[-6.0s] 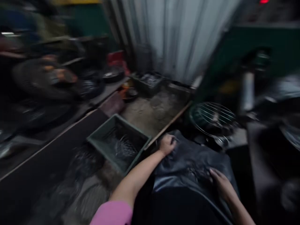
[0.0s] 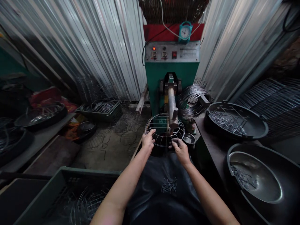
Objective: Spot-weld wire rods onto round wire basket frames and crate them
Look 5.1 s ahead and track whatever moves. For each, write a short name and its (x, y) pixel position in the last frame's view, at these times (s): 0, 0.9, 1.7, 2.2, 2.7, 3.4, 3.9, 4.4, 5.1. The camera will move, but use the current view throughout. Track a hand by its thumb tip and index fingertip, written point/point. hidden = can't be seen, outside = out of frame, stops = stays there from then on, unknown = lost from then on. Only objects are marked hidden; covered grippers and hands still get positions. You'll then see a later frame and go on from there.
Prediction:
round wire basket frame: (165, 130) (164, 132) (165, 132) (166, 134) (167, 135) (167, 143) (169, 144) stops
left hand: (156, 129)/(150, 131) (155, 130)/(150, 134) (157, 127)/(152, 121) unknown
right hand: (172, 141)/(171, 141) (172, 141)/(171, 141) (176, 165)/(174, 164) (182, 170)/(180, 165) (185, 133)/(182, 131) (176, 145)/(175, 145) (175, 143)/(174, 144) (175, 142)/(174, 143) (176, 153)/(175, 154)

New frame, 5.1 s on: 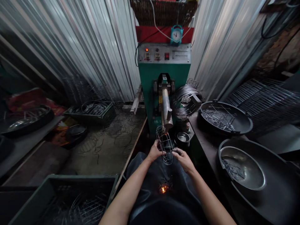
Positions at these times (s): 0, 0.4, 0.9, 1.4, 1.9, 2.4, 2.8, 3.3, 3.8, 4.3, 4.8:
left hand: (166, 153)/(162, 143) (166, 147)/(161, 140) (165, 145)/(160, 139) (164, 143)/(160, 140) (164, 142)/(161, 141) (163, 135)/(162, 139) stops
right hand: (172, 151)/(171, 152) (169, 140)/(168, 142) (171, 146)/(171, 147) (170, 143)/(170, 145) (172, 152)/(172, 153) (170, 141)/(171, 143) (171, 144)/(170, 146) (170, 142)/(170, 145) (170, 141)/(169, 143) (174, 156)/(173, 155) (175, 149)/(175, 150)

